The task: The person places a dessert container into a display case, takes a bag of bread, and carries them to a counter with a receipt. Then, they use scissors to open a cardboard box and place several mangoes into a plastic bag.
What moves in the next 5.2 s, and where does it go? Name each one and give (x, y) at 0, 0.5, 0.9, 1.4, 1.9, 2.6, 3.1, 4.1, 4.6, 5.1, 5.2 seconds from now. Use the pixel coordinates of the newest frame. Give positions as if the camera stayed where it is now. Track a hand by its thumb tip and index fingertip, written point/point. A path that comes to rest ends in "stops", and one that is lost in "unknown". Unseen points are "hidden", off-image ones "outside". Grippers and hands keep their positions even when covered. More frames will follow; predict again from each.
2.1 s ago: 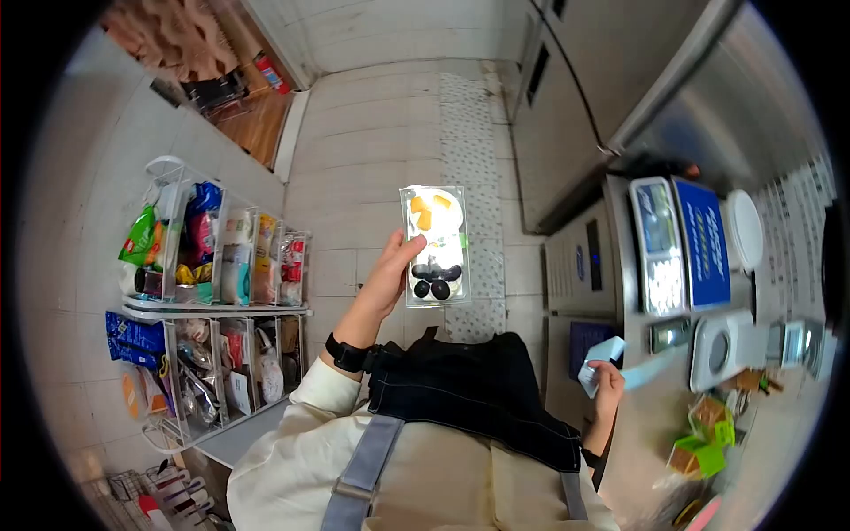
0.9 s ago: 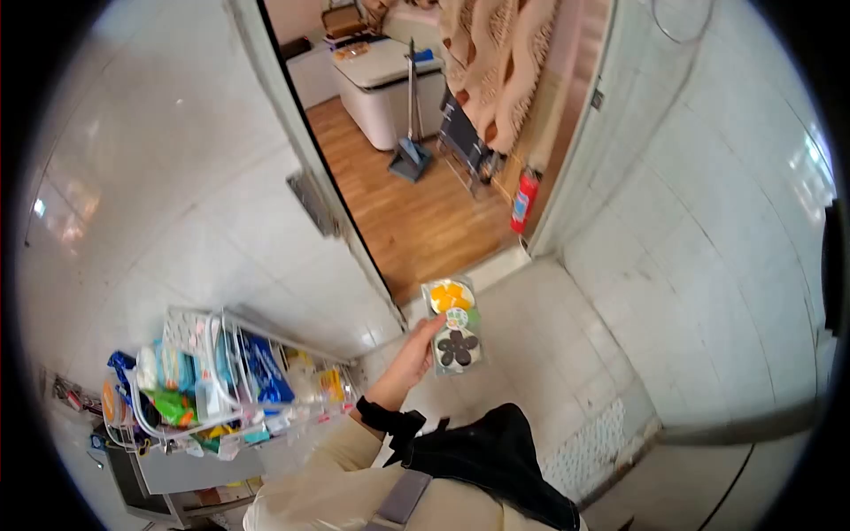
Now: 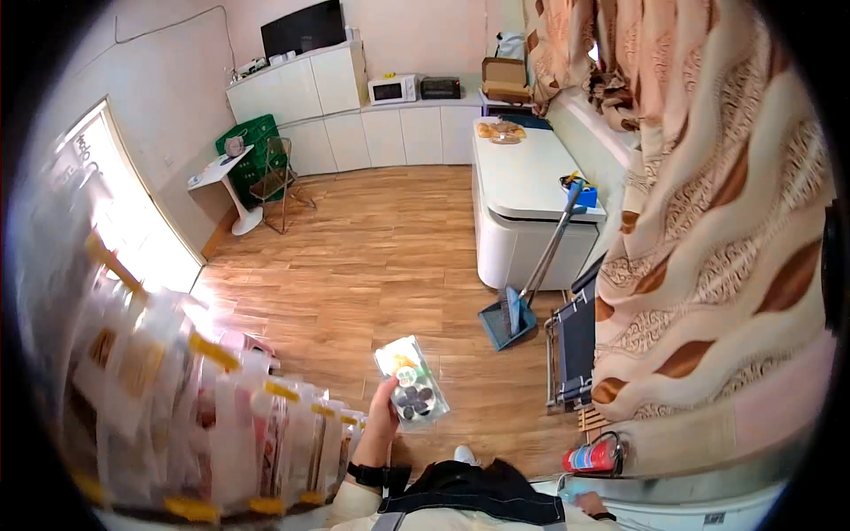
clear dessert box with mango and grape cakes: (410, 382) (331, 260) (249, 236) (187, 220) (141, 240) (110, 244) (92, 247) (92, 269) (83, 296) (70, 328) (68, 334)
light blue label backing strip: (568, 496) (480, 316) (419, 200) (290, 205) (216, 213) (153, 233) (120, 245) (123, 260) (108, 280) (81, 324) (82, 330)
left hand: (392, 376)/(406, 369) (316, 268)/(325, 265) (243, 245)/(247, 248) (184, 226)/(185, 230) (138, 245)/(141, 248) (107, 247)/(110, 250) (91, 248)/(93, 251) (91, 271)/(93, 272) (82, 300)/(84, 302) (71, 331)/(72, 334) (69, 336)/(70, 340)
right hand: (570, 502)/(570, 503) (533, 342)/(536, 346) (412, 199)/(416, 203) (338, 233)/(344, 232) (215, 213)/(211, 213) (178, 246)/(182, 245) (120, 241)/(120, 243) (120, 260)/(122, 260) (105, 287)/(107, 286) (79, 325)/(80, 327) (81, 329)/(82, 330)

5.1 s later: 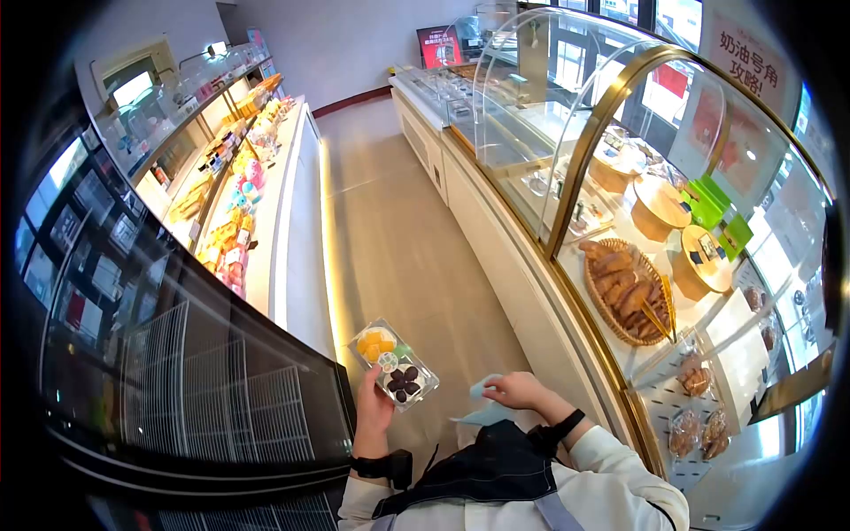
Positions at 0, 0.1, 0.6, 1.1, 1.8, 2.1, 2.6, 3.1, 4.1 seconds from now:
clear dessert box with mango and grape cakes: (393, 364) (388, 324) (341, 179) (388, 96) (469, 84) (486, 101) (490, 121) stops
light blue label backing strip: (486, 404) (505, 375) (477, 209) (461, 140) (466, 145) (452, 131) (442, 133) (443, 123) (426, 120)
price card on black stand: hidden hidden hidden hidden (508, 113) (508, 113) (508, 113) (508, 113) (472, 64)
left hand: (374, 364)/(385, 354) (370, 323)/(379, 316) (328, 178)/(336, 177) (381, 95)/(385, 96) (467, 81)/(468, 85) (486, 100)/(487, 103) (491, 121)/(492, 125) (480, 109)/(475, 115) (471, 63)/(473, 65)
right hand: (486, 392)/(490, 386) (512, 364)/(517, 366) (472, 183)/(471, 180) (481, 133)/(487, 128) (480, 131)/(487, 133) (471, 114)/(474, 120) (457, 116)/(458, 123) (455, 108)/(457, 114) (435, 117)/(442, 119)

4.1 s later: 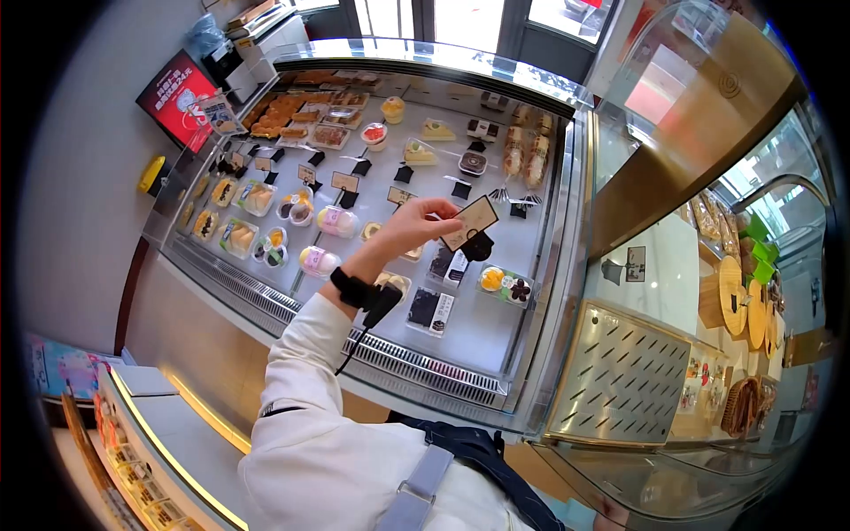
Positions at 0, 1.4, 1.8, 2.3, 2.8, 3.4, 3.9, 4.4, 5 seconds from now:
light blue label backing strip: (574, 512) (192, 377) (114, 315) (97, 261) (121, 185) (165, 100) (223, 47) (287, 4) outside
price card on black stand: (470, 227) (156, 446) (116, 362) (98, 286) (114, 202) (153, 116) (210, 56) (271, 11) outside
small white sticker label: hidden hidden hidden hidden hidden hidden hidden (287, 0) outside
left hand: (462, 222)/(459, 219) (142, 418)/(148, 416) (111, 328)/(116, 325) (93, 264)/(96, 265) (116, 184)/(121, 184) (162, 101)/(165, 100) (219, 44)/(226, 41) (282, 3)/(291, 0) outside
right hand: (600, 506)/(604, 492) (176, 349)/(176, 349) (104, 293)/(104, 297) (90, 247)/(91, 246) (118, 177)/(119, 171) (162, 97)/(163, 91) (221, 44)/(228, 37) (284, 2)/outside outside

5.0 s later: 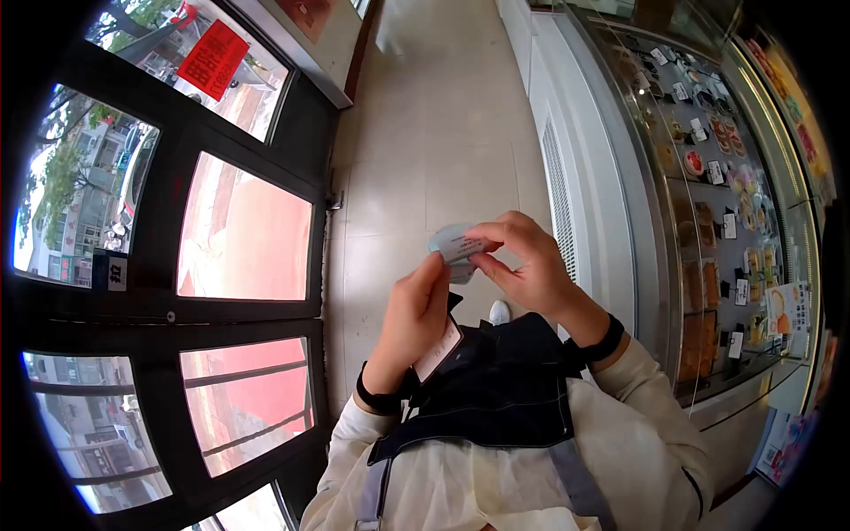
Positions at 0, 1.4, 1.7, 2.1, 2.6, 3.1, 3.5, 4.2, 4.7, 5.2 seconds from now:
light blue label backing strip: (453, 252) outside outside (581, 2) outside stops
price card on black stand: (438, 346) outside outside (560, 1) outside stops
long bread roll in clear bag: hidden (605, 60) (605, 60) (605, 60) (605, 60) (605, 60) (614, 60) (618, 48) (664, 10) outside
small white sticker label: (464, 247) (631, 23) (644, 71) (644, 47) (655, 60) (665, 62) (688, 116) (689, 99) (698, 27) outside
left hand: (445, 268)/(445, 264) outside outside outside outside (631, 31)/(624, 32) (613, 62)/(608, 51) (621, 50)/(624, 35) (672, 3)/(675, 17) outside
right hand: (478, 257)/(474, 236) (639, 25)/(641, 26) (651, 72)/(651, 74) (649, 47)/(651, 50) (662, 60)/(662, 63) (672, 65)/(673, 67) (692, 116)/(694, 122) (694, 99)/(694, 104) (696, 28)/(700, 24) outside

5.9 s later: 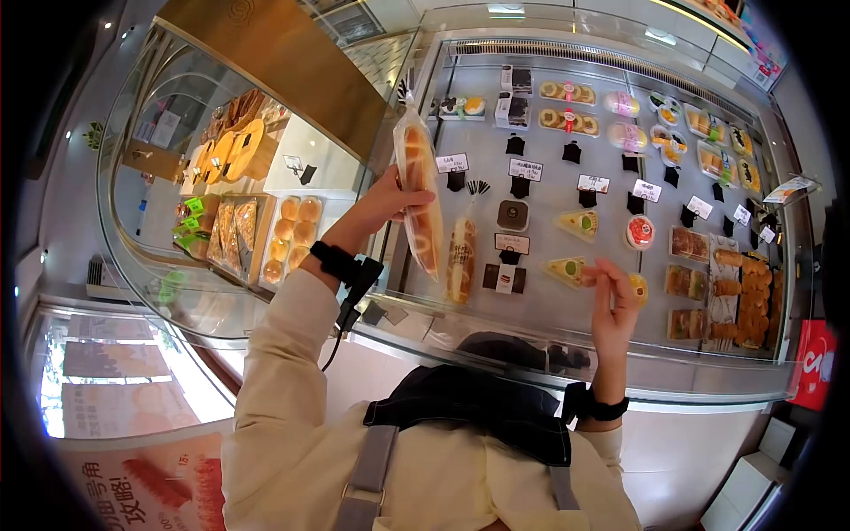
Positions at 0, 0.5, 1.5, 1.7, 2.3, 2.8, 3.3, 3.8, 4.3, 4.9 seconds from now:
light blue label backing strip: (335, 276) (335, 276) (335, 276) (335, 276) (324, 227) (378, 274) (379, 307) (452, 321) (470, 278) hidden
long bread roll in clear bag: (418, 196) (429, 222) (433, 234) stops
small white sticker label: hidden hidden hidden hidden hidden (391, 297) (434, 309) (466, 299) (583, 248) (591, 238)
left hand: (433, 193)/(419, 174) (432, 236)/(412, 207) (351, 160)/(354, 161) (306, 246)/(311, 239) (331, 232)/(326, 224) (366, 219)/(410, 231) (428, 321)/(435, 307) (446, 310)/(456, 297) (450, 249)/(441, 251) (470, 252)/(448, 246)
right hand: (602, 274)/(598, 259) (644, 325)/(639, 315) (616, 311)/(609, 300) (594, 321)/(586, 310) (607, 357)/(601, 344) (410, 308)/(427, 271) (462, 325)/(459, 330) (483, 309)/(480, 302) (592, 249)/(607, 230) (602, 242)/(628, 216)

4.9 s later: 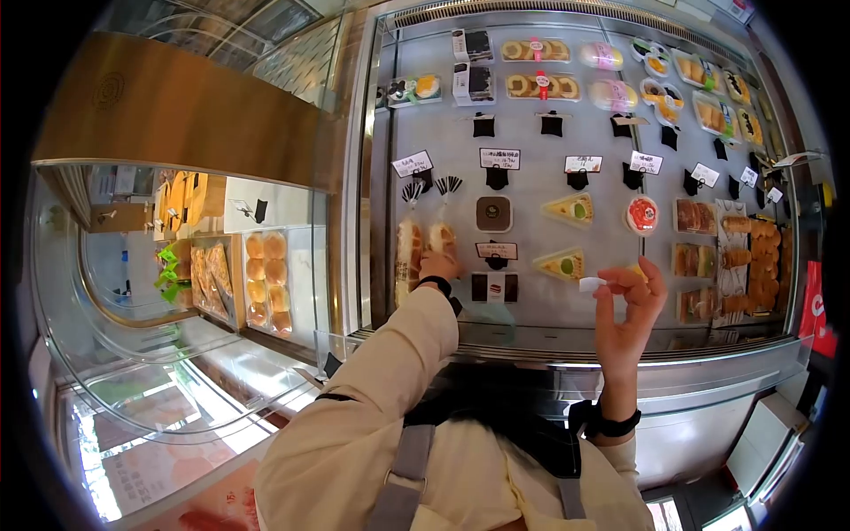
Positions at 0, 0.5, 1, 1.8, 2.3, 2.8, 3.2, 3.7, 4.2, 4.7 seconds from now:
light blue label backing strip: hidden hidden (472, 302) (413, 530) outside (398, 498) (437, 297) (463, 273) (408, 284) (376, 490)
long bread roll in clear bag: (442, 250) (437, 248) (447, 266) (377, 437) (389, 487) (389, 405) (415, 264) (441, 256) (416, 309) (416, 309)
small white sticker label: (591, 285) (598, 314) (595, 315) outside (397, 514) (403, 403) hidden hidden hidden hidden
left hand: (453, 257)/(428, 253) (459, 261)/(427, 251) (455, 260)/(443, 261) (380, 514)/(409, 445) outside/(422, 466) (383, 482)/(409, 390) (431, 260)/(419, 258) (447, 265)/(443, 257) (385, 239)/(398, 234) (347, 481)/(355, 479)
right hand: (604, 287)/(639, 256) (610, 315)/(646, 286) (606, 314)/(644, 287) (495, 510)/outside (452, 509)/(433, 530) (562, 400)/(563, 405) (616, 350)/(616, 341) (651, 333)/(644, 321) (618, 343)/(608, 335) (365, 419)/(352, 391)

